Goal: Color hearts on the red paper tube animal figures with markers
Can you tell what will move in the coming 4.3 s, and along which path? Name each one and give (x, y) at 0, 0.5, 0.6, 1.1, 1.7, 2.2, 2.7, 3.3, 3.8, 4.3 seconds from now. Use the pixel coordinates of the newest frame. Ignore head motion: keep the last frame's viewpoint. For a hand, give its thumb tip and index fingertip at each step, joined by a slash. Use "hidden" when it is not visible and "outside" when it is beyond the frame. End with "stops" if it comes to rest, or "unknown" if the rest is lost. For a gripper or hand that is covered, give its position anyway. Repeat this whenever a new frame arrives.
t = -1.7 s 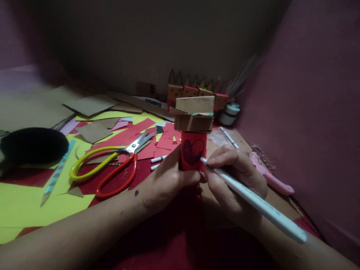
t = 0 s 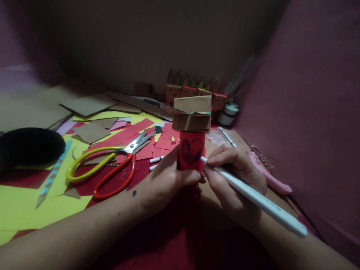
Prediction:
white marker: (253, 196) (252, 198) (251, 198) (250, 199) (247, 198) (249, 202) (263, 198) (244, 197) stops
left hand: (209, 175)/(203, 166) (206, 175)/(203, 166) (205, 175)/(204, 162) (205, 179)/(205, 164) (206, 177)/(209, 164) (206, 179)/(205, 165) (210, 173)/(200, 158) (209, 167)/(200, 157) (208, 166)/(196, 160) (209, 167)/(199, 158)
right hand: (207, 170)/(212, 171) (205, 172)/(209, 174) (205, 173)/(209, 176) (204, 174)/(206, 178) (202, 175)/(204, 180) (203, 175)/(204, 179) (211, 166)/(216, 168) (200, 168)/(203, 168) stops

